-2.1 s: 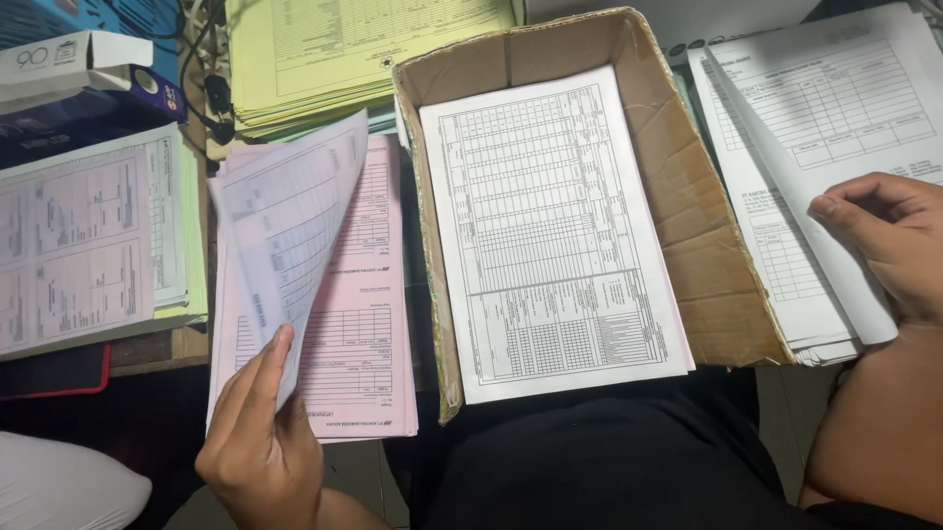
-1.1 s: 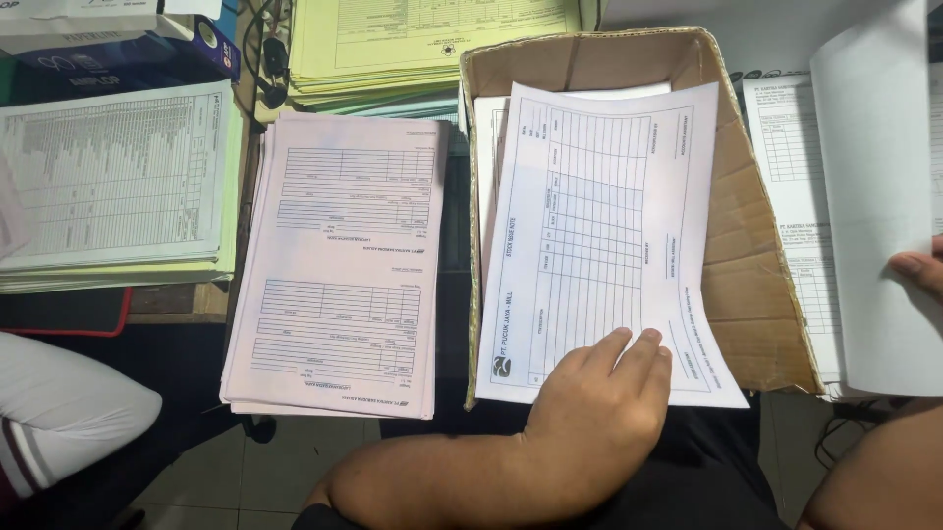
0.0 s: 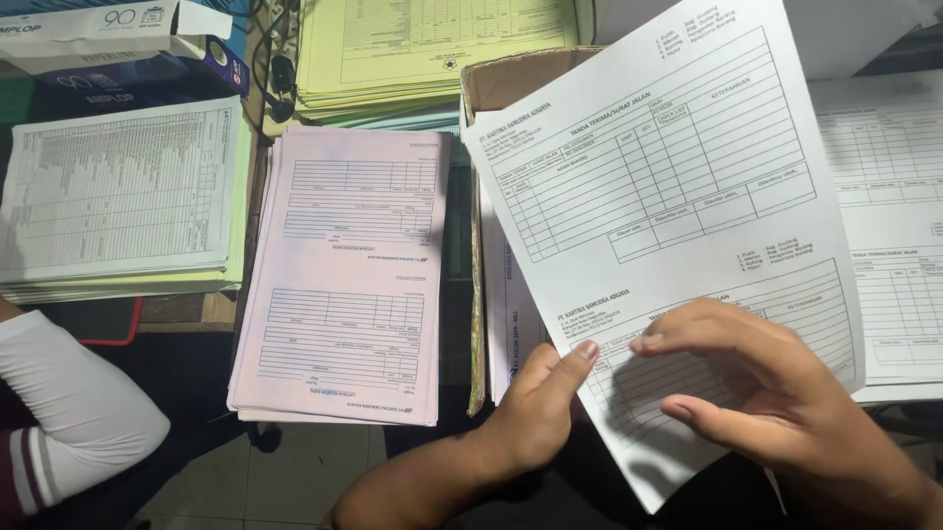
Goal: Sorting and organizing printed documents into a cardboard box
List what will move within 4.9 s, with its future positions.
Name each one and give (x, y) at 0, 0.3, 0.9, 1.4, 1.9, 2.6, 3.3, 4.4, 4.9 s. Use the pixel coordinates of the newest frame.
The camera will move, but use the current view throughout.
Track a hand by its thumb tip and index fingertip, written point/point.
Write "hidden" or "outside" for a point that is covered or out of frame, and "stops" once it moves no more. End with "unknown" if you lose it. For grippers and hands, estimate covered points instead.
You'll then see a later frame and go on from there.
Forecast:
pink stock table form: (504, 287) (504, 287) (559, 124) (560, 115) hidden hidden hidden hidden hidden
white delivery receipt form: (670, 243) (643, 280) (618, 261) (593, 261) (583, 246) stops
cardboard box: (530, 81) (530, 81) (530, 81) (530, 81) (530, 81) (616, 221) stops
white delivery receipt form: (891, 228) (891, 228) (891, 228) (891, 228) (891, 228) (891, 228) (891, 228) (814, 222) (810, 226)
left hand: (587, 346)/(565, 383) (559, 332)/(588, 318) (603, 410)/(608, 380) (626, 452)/(642, 398) (504, 487)/(508, 470) (498, 428)/(475, 293) (564, 415)/(448, 338) (435, 334)/(396, 300) (406, 330)/(398, 297)
right hand: (666, 410)/(646, 348) (731, 469)/(669, 380) (743, 378)/(694, 363) (665, 410)/(624, 384) (629, 430)/(587, 361) (802, 294)/(724, 233) (778, 281)/(813, 242) (821, 262)/(827, 263) (820, 259)/(824, 262)

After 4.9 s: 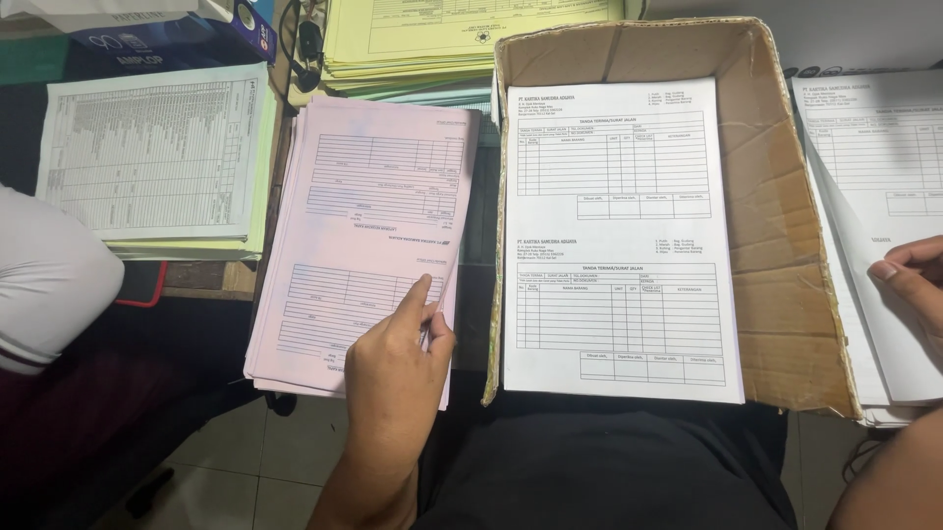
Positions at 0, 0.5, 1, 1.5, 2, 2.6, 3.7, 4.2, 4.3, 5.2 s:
pink report form: (368, 243) (371, 243) (368, 244) (385, 250) (368, 246) (366, 185) (601, 255) (596, 278) (601, 319) (583, 295)
white delivery receipt form: (884, 228) (885, 227) (885, 228) (888, 229) (892, 229) (903, 233) outside stops
left hand: (430, 313)/(424, 279) (437, 320)/(423, 284) (410, 319)/(412, 290) (399, 335)/(425, 315) (417, 317)/(403, 318) (395, 281)/(386, 263) (523, 280)/(530, 304) (493, 245)/(514, 237) (484, 233)/(511, 224) (550, 224)/(540, 164)

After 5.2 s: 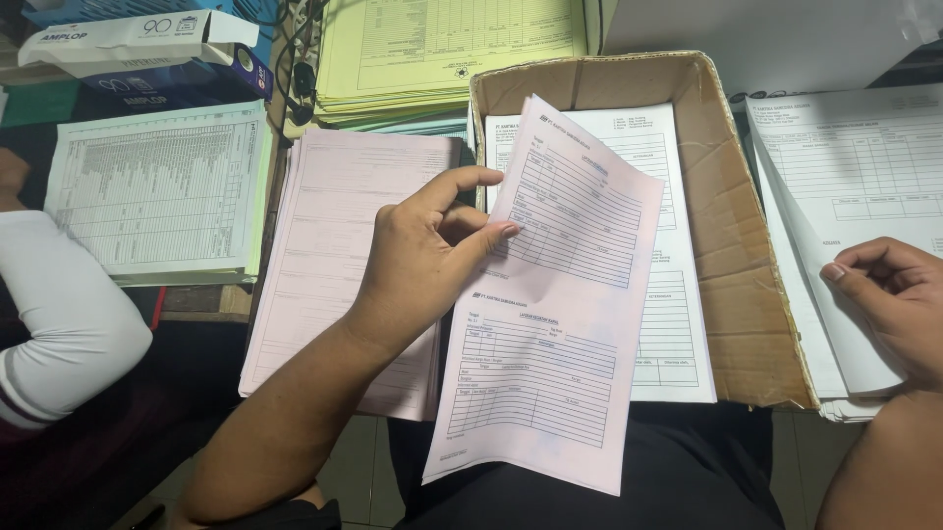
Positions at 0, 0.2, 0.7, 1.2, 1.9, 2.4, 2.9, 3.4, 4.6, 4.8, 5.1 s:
pink report form: (548, 294) (547, 294) (549, 295) (549, 299) (578, 229) (393, 265) (355, 291) (365, 284) stops
pink delivery receipt form: hidden hidden (501, 149) (509, 171) (589, 294) (589, 294) (589, 294) (589, 294) (648, 184) (653, 177) (518, 313)
white delivery receipt form: (858, 233) (857, 232) (858, 232) (857, 232) (842, 227) (834, 227) (829, 228) (713, 278) (587, 271) (588, 275) (593, 279)
left hand: (516, 232)/(505, 179) (512, 228)/(502, 182) (516, 231)/(498, 175) (522, 230)/(523, 219) (492, 179)/(490, 179) (279, 175)/(275, 157) (271, 246)/(266, 224) (367, 344)/(351, 298) (571, 415)/(555, 428) (567, 421)/(567, 434) (574, 416)/(573, 401)
right hand: (829, 267)/(835, 271) (827, 267)/(833, 271) (828, 266)/(835, 272) (828, 265)/(832, 269) (816, 261)/(822, 264) (812, 259)/(820, 262) (859, 298)/(860, 312) (675, 423)/(670, 420) (621, 419)/(610, 410) (625, 431)/(639, 435) (608, 433)/(610, 432)

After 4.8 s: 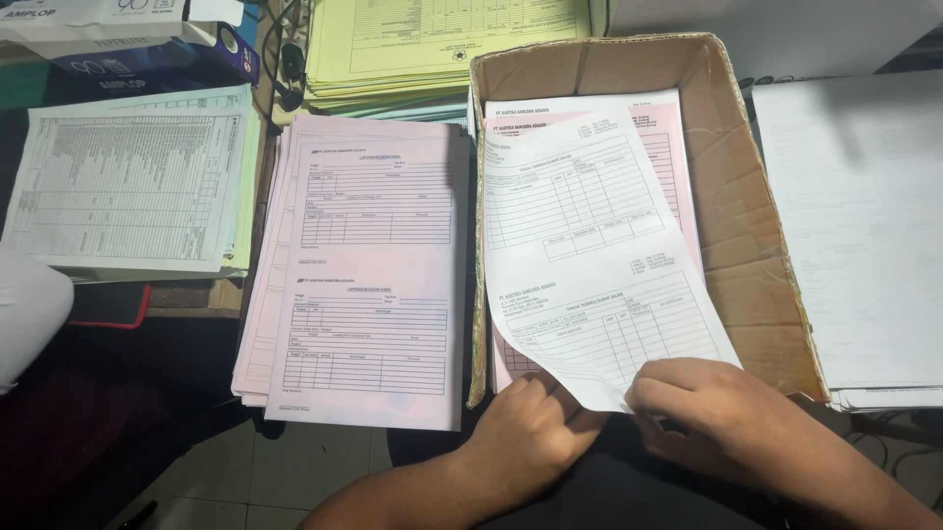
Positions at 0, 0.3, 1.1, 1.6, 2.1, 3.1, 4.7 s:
pink report form: (373, 271) (373, 271) (373, 271) (373, 271) (373, 271) (367, 269) (517, 298)
pink delivery receipt form: (663, 162) (525, 302) hidden hidden hidden hidden hidden
white delivery receipt form: (601, 262) (609, 266) (595, 239) (604, 239) stops
blank white sheet: (866, 231) (866, 231) (866, 231) (866, 231) (866, 231) (833, 230) (835, 236)
left hand: (585, 411)/(585, 424) (594, 405)/(592, 391) (563, 467)/(554, 454) (453, 386)/(443, 374) (441, 325)/(420, 299) (478, 339)/(425, 284) (644, 411)/(671, 381)
right hand: (644, 420)/(659, 424) (628, 423)/(631, 421) (599, 406)/(569, 346) outside/(929, 276) (793, 273)/(819, 277) (839, 263)/(850, 244) (846, 256)/(851, 243)

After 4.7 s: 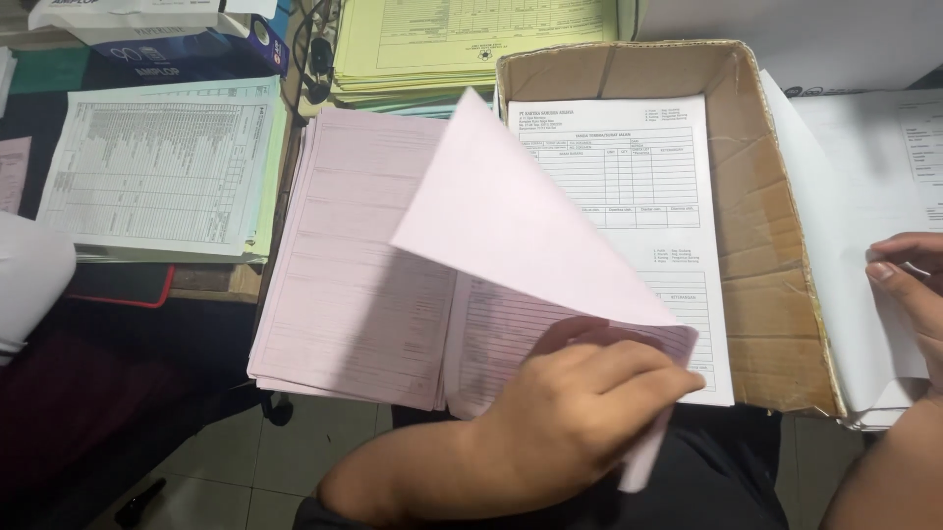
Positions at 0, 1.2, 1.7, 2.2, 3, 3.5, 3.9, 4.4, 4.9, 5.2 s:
pink report form: (538, 287) (619, 240) (613, 100) (613, 100) (613, 100) (613, 100) hidden hidden hidden hidden
blank white sheet: (862, 243) (872, 258) (660, 248) (658, 257) (629, 263) (617, 250) (613, 240) (618, 240) stops
left hand: (660, 404)/(689, 376) (693, 428)/(697, 330) (632, 427)/(638, 371) (611, 425)/(636, 414) (568, 524)/(631, 480) (491, 501)/(521, 463) (494, 425)/(496, 395) (523, 395)/(521, 364) (459, 325)/(449, 308) (455, 308)/(438, 280)
right hand: (871, 267)/(877, 254) (917, 464)/(904, 358) (654, 369)/(622, 250) (632, 468)/(585, 349) (655, 424)/(599, 419) (641, 423)/(594, 349) (639, 407)/(597, 326) (648, 414)/(601, 320) outside (821, 286)/(854, 263)

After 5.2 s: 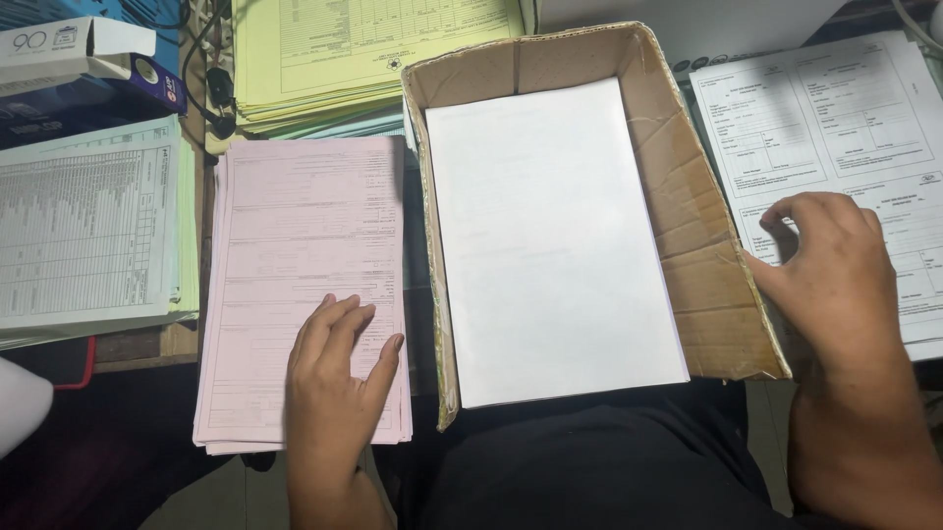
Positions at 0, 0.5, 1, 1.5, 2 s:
white four-panel form: (822, 180) (834, 184) (850, 186) (852, 184) (859, 182)
left hand: (393, 338)/(371, 312) (408, 349)/(378, 315) (407, 352)/(380, 316) (407, 351)/(381, 314) (414, 349)/(377, 309)
right hand: (748, 253)/(774, 227) (785, 238)/(782, 226) (792, 238)/(799, 216) (786, 235)/(815, 221) (791, 220)/(825, 209)

